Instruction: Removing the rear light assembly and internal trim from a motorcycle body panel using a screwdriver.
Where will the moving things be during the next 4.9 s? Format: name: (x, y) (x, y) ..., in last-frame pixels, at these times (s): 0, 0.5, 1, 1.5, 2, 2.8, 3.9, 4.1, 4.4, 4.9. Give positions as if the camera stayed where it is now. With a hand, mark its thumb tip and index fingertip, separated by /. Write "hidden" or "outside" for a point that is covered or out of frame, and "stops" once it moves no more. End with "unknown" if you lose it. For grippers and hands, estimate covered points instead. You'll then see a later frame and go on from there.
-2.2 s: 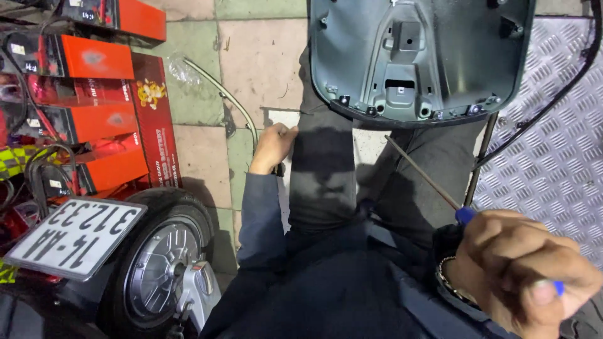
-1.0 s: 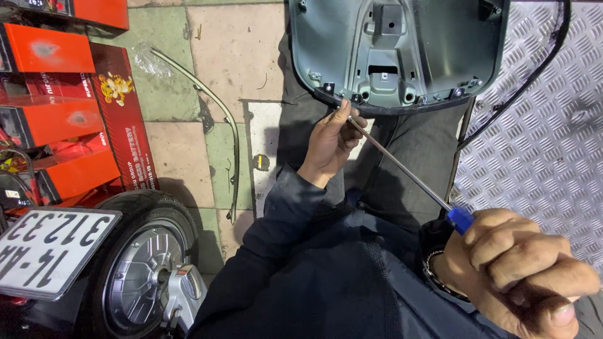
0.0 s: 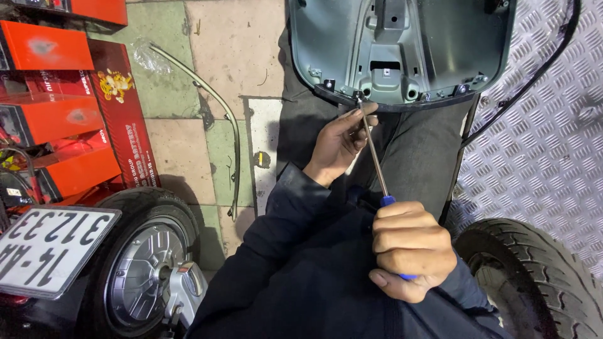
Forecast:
blue-handled screwdriver: (386, 196) (378, 182) (375, 184) (367, 170) (365, 155) (399, 148) (421, 145) (400, 137) (406, 118) (406, 138)
grey-green motorcycle body panel: (394, 40) (394, 40) (394, 40) (394, 40) (396, 42) (407, 35) (411, 31) stops
left hand: (359, 114)/(375, 106) (357, 114)/(373, 110) (357, 105)/(366, 113) (419, 260)/(412, 256) (400, 231)/(386, 206) (413, 195)/(406, 204) (433, 234)/(409, 212) (400, 199)/(377, 184) (395, 182)/(388, 148) (422, 197)/(394, 194)
right hand: (371, 271)/(383, 266) (373, 260)/(375, 243) (351, 173)/(345, 162) (356, 165)/(353, 154) (357, 106)/(362, 89) stops

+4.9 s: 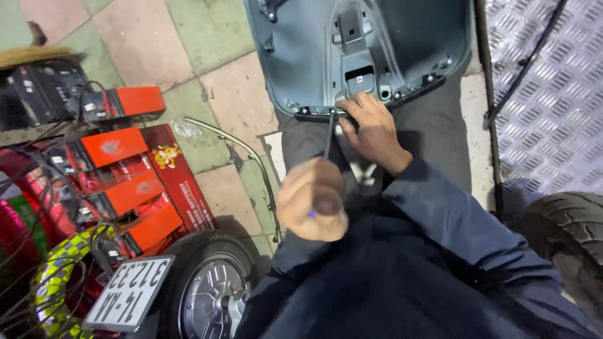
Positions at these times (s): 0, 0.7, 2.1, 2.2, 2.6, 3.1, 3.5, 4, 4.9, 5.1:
blue-handled screwdriver: (326, 156) (334, 156) (268, 216) (232, 224) (182, 169) (250, 127) stops
grey-green motorcycle body panel: (356, 42) (356, 42) (347, 48) (346, 50) (345, 63) (341, 60) (344, 54) (346, 47) stops
long curved trim strip: (253, 153) (253, 153) (253, 153) (253, 153) (253, 153) (253, 153) (249, 156) (303, 110) (257, 128) (247, 130)
left hand: (336, 207)/(342, 205) (358, 216)/(361, 200) (323, 242)/(302, 239) (270, 223)/(259, 221) (184, 174)/(188, 177) (272, 152)/(266, 154) (257, 161)/(249, 168) (300, 74)/(285, 82) (265, 142)/(271, 146) (258, 145)/(263, 150)
right hand: (339, 119)/(338, 107) (340, 119)/(339, 106) (340, 122)/(335, 106) (341, 122)/(336, 107) (341, 121)/(335, 106) (340, 120)/(333, 107) (338, 122)/(334, 107) (311, 180)/(304, 156) (301, 149)/(298, 129) (308, 133)/(300, 104)

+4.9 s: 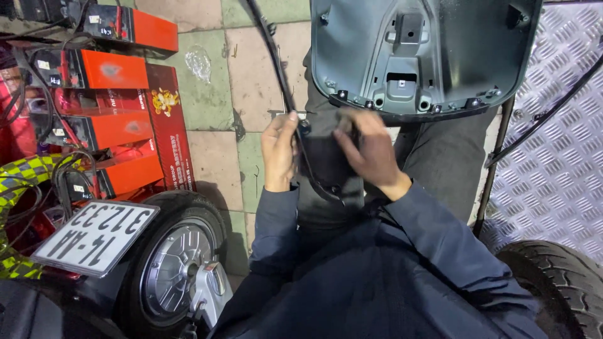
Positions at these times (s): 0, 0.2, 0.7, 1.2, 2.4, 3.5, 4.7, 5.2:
grey-green motorcycle body panel: (413, 45) (411, 44) (436, 53) (437, 63) stops
long curved trim strip: (287, 99) (270, 106) (285, 84) (315, 70) (338, 62) (352, 73) stops
left hand: (294, 116)/(297, 122) (283, 117)/(286, 124) (299, 98)/(297, 91) (320, 77)/(318, 68) (332, 71)/(327, 60) (379, 132)/(379, 113) (368, 137)/(375, 114) (366, 136)/(372, 112)
right hand: (333, 132)/(336, 112) (335, 120)/(339, 88) (384, 147)/(391, 118) (371, 145)/(388, 122) (370, 143)/(387, 121) (377, 142)/(386, 119) (369, 146)/(386, 117) (367, 137)/(385, 117)

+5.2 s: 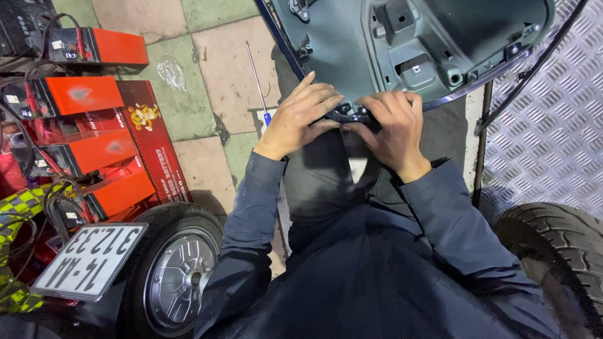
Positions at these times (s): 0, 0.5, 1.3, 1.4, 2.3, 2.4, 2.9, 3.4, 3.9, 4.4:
grey-green motorcycle body panel: (400, 36) (401, 35) (417, 17) (419, 14) outside outside outside outside outside (425, 2)
long curved trim strip: (292, 64) (294, 61) (297, 39) (298, 37) (276, 39) (276, 39) (289, 36) (285, 36) (295, 62) (361, 88)
left hand: (342, 123)/(344, 98) (344, 122)/(345, 99) (385, 138)/(386, 110) (386, 136)/(387, 110) (370, 110)/(373, 89) (368, 107)/(372, 89) (373, 110)/(386, 71) (395, 111)/(399, 80) (363, 85)/(376, 41) (349, 92)/(338, 77)
right hand: (344, 125)/(358, 101) (344, 121)/(358, 101) (385, 131)/(398, 107) (385, 130)/(397, 106) (387, 135)/(407, 100) (377, 123)/(393, 104) (374, 116)/(393, 99) (392, 116)/(407, 102) (401, 98)/(417, 69) (427, 87)/(442, 52)

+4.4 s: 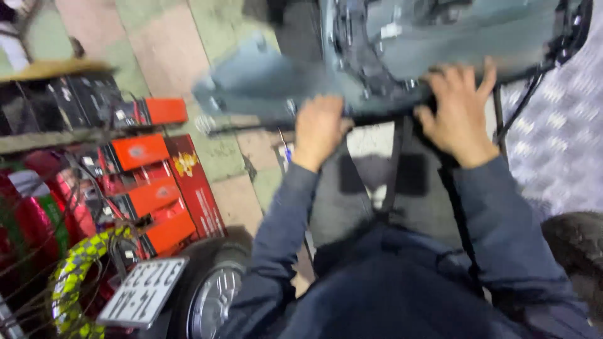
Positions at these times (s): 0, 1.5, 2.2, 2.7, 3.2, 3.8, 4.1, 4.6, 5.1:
grey-green motorcycle body panel: (400, 42) (393, 39) (382, 45) (385, 45) (386, 45) (388, 39) (388, 37) (381, 37) (374, 39)
long curved trim strip: (358, 120) (374, 108) (378, 104) (382, 105) (382, 103) (385, 102) (385, 102) (383, 102) (378, 101)
left hand: (350, 124)/(337, 113) (286, 98)/(286, 102) (295, 106)/(288, 103) (298, 103)/(286, 103) (289, 83)/(284, 104) (345, 94)/(336, 94) (346, 92)/(338, 100) (346, 91)/(343, 100) (348, 90)/(343, 102)
right hand: (418, 111)/(424, 80) (340, 142)/(329, 115) (340, 141)/(329, 115) (341, 141)/(330, 115) (340, 141)/(329, 114) (339, 141)/(338, 124) (339, 142)/(336, 122) (336, 140)/(337, 120) (334, 140)/(338, 120)

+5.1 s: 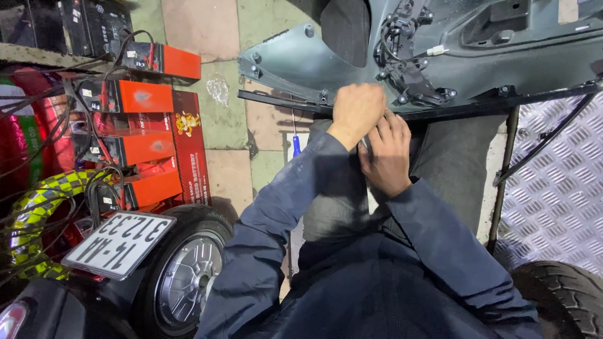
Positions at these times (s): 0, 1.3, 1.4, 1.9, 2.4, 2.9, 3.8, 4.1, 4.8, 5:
grey-green motorcycle body panel: (426, 52) (421, 54) (420, 55) (420, 57) (418, 58) (418, 58) (419, 59) (416, 60) (405, 68) (405, 64)
left hand: (381, 95)/(372, 105) (382, 88)/(371, 104) (387, 76)/(370, 98) (247, 42)/(251, 36) (259, 68)/(248, 59) (259, 68)/(246, 60) (268, 52)/(242, 72) (257, 50)/(243, 61) (304, 129)/(306, 128) (309, 124)/(311, 124)
right hand: (357, 140)/(366, 122) (355, 142)/(364, 121) (357, 141)/(364, 120) (359, 142)/(360, 117) (361, 142)/(360, 117) (361, 143)/(360, 117) (362, 140)/(360, 115) (362, 140)/(359, 114) (360, 138)/(358, 113) (370, 133)/(373, 111)

